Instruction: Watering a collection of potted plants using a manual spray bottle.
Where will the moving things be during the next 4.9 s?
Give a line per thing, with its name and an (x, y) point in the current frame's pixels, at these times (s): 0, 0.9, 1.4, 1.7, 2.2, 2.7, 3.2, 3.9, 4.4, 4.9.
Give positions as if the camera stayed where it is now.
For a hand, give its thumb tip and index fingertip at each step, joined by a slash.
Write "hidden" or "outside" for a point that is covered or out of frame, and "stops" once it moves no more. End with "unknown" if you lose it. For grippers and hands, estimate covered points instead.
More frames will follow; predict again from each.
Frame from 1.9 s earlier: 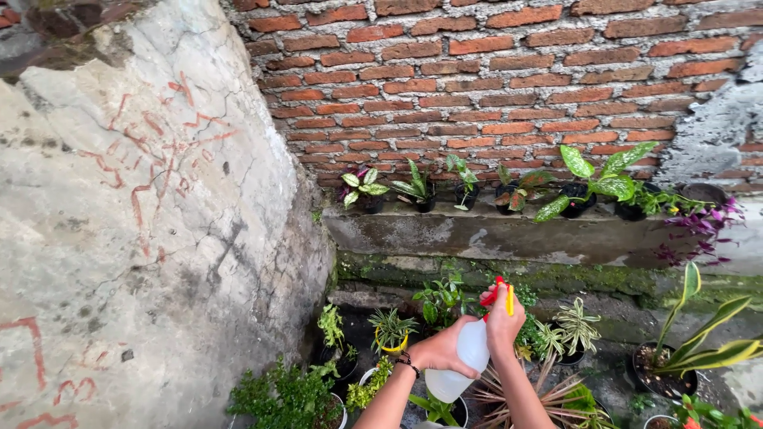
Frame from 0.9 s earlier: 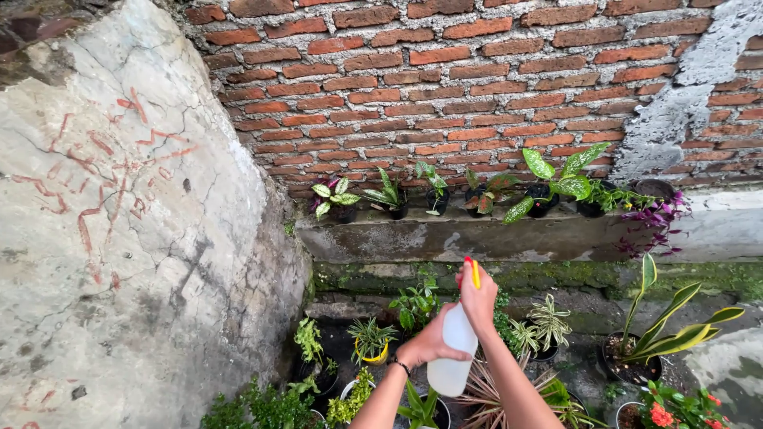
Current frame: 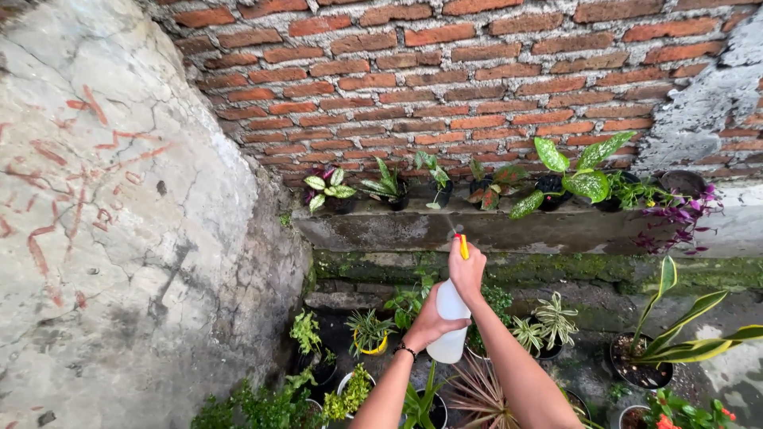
white spray bottle with red and yellow trigger: (452, 305) (452, 287) (451, 290) (450, 300) (452, 303) (453, 312) (458, 332) (464, 346) stops
left hand: (470, 321)/(446, 283) (468, 306)/(448, 270) (463, 313)/(446, 273) (460, 327)/(448, 284) (463, 329)/(447, 284) (465, 345)/(453, 291) (469, 364)/(457, 312) (472, 384)/(459, 321) (475, 388)/(461, 325) (470, 390)/(453, 323)
right hand: (459, 240)/(459, 263) (464, 226)/(457, 241) (467, 229)/(459, 241) (473, 242)/(464, 249) (462, 251)/(459, 251) (477, 254)/(471, 266) (481, 273)/(473, 275) (486, 282)/(483, 293) (487, 285)/(478, 283) (482, 281)/(473, 293)

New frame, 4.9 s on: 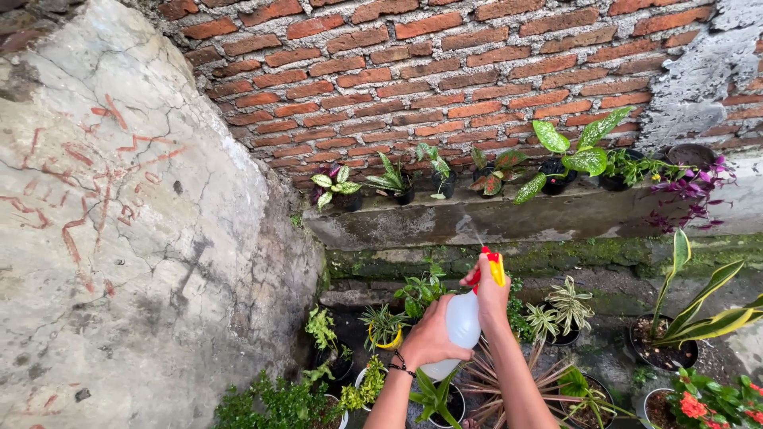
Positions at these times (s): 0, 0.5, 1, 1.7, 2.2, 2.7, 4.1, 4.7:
white spray bottle with red and yellow trigger: (463, 322) (461, 322) (464, 323) (465, 323) (464, 323) (466, 327) (503, 332) (499, 333)
left hand: (472, 356)/(454, 296) (472, 357)/(453, 297) (475, 359)/(457, 298) (477, 359)/(458, 298) (477, 360)/(458, 300) (480, 362)/(459, 300) (510, 368)/(502, 307) (508, 369)/(498, 309)
right hand: (482, 255)/(473, 267) (482, 256)/(468, 258) (488, 257)/(478, 268) (485, 255)/(471, 261) (482, 253)/(474, 269) (487, 257)/(470, 260) (542, 273)/(528, 279) (534, 269)/(517, 270)

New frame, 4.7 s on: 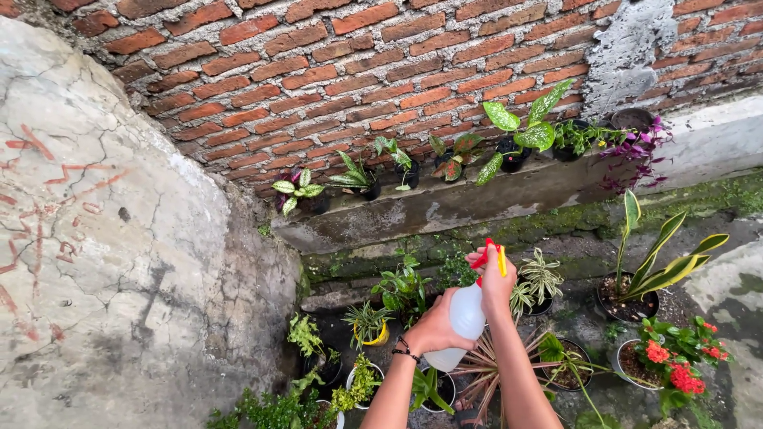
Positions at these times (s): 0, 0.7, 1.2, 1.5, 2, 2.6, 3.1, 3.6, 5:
white spray bottle with red and yellow trigger: (466, 313) (463, 310) (464, 310) (462, 310) (469, 315) (472, 320) (453, 328) (440, 337) (443, 345)
left hand: (476, 347)/(463, 291) (473, 344)/(458, 287) (474, 344)/(458, 288) (473, 343)/(457, 286) (478, 348)/(465, 290) (481, 355)/(470, 295) (452, 364)/(455, 303) (441, 377)/(441, 313) (445, 387)/(441, 319)
right hand: (492, 247)/(478, 250) (486, 244)/(475, 259) (488, 243)/(472, 249) (485, 243)/(474, 258) (493, 247)/(478, 250) (506, 256)/(491, 255) (495, 265)/(481, 275) (479, 270)/(464, 271) (476, 273)/(461, 283)

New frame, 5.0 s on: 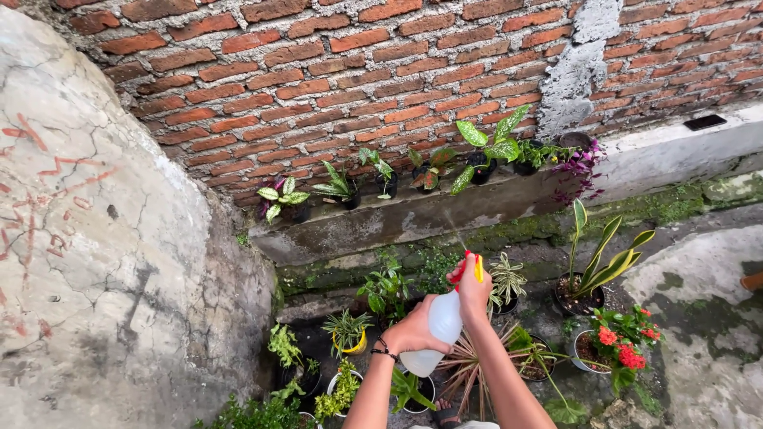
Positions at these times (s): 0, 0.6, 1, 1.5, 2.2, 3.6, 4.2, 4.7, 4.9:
white spray bottle with red and yellow trigger: (445, 318) (444, 318) (446, 314) (445, 312) (447, 313) (450, 312) (455, 318) (475, 323) (479, 321)
left hand: (451, 351)/(441, 297) (451, 351)/(440, 298) (452, 347)/(444, 293) (452, 346)/(442, 292) (454, 346)/(445, 292) (460, 346)/(445, 290) (463, 351)/(451, 297) (482, 357)/(478, 300) (484, 357)/(483, 300)
right hand: (471, 255)/(457, 265) (469, 255)/(455, 259) (475, 252)/(460, 255) (471, 250)/(459, 265) (475, 251)/(460, 254) (470, 247)/(458, 260) (479, 255)/(466, 257) (510, 257)/(497, 260) (519, 258)/(504, 260)

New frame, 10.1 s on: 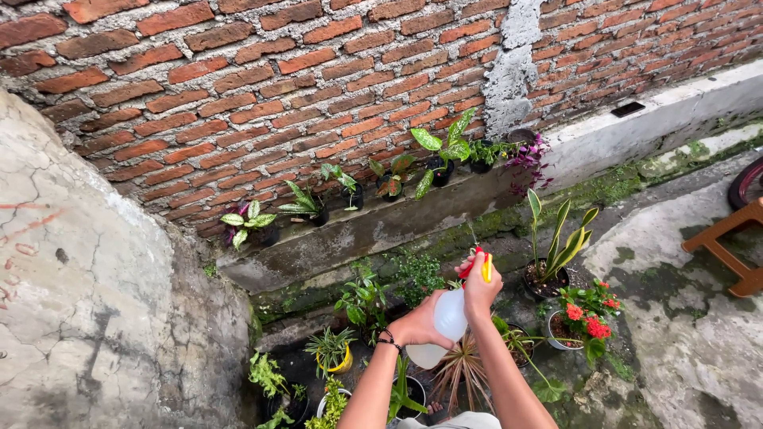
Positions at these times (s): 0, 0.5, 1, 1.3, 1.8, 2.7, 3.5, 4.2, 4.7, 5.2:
white spray bottle with red and yellow trigger: (449, 316) (449, 328) (443, 354) (437, 357) (443, 359) (541, 349) (580, 332) (612, 339) (631, 346) (640, 350)
left hand: (456, 348)/(452, 296) (455, 363)/(452, 308) (449, 390)/(440, 326) (444, 394)/(436, 327) (448, 395)/(442, 332) (552, 388)/(536, 322) (603, 372)/(571, 309) (637, 380)/(600, 315) (659, 386)/(617, 320) (671, 391)/(624, 323)
right hand: (480, 252)/(466, 258) (480, 262)/(466, 270) (468, 287)/(453, 292) (463, 290)/(450, 301) (471, 293)/(458, 293) (571, 281)/(555, 294) (596, 258)/(579, 266) (631, 267)/(613, 271) (648, 273)/(631, 283) (657, 274)/(638, 280)

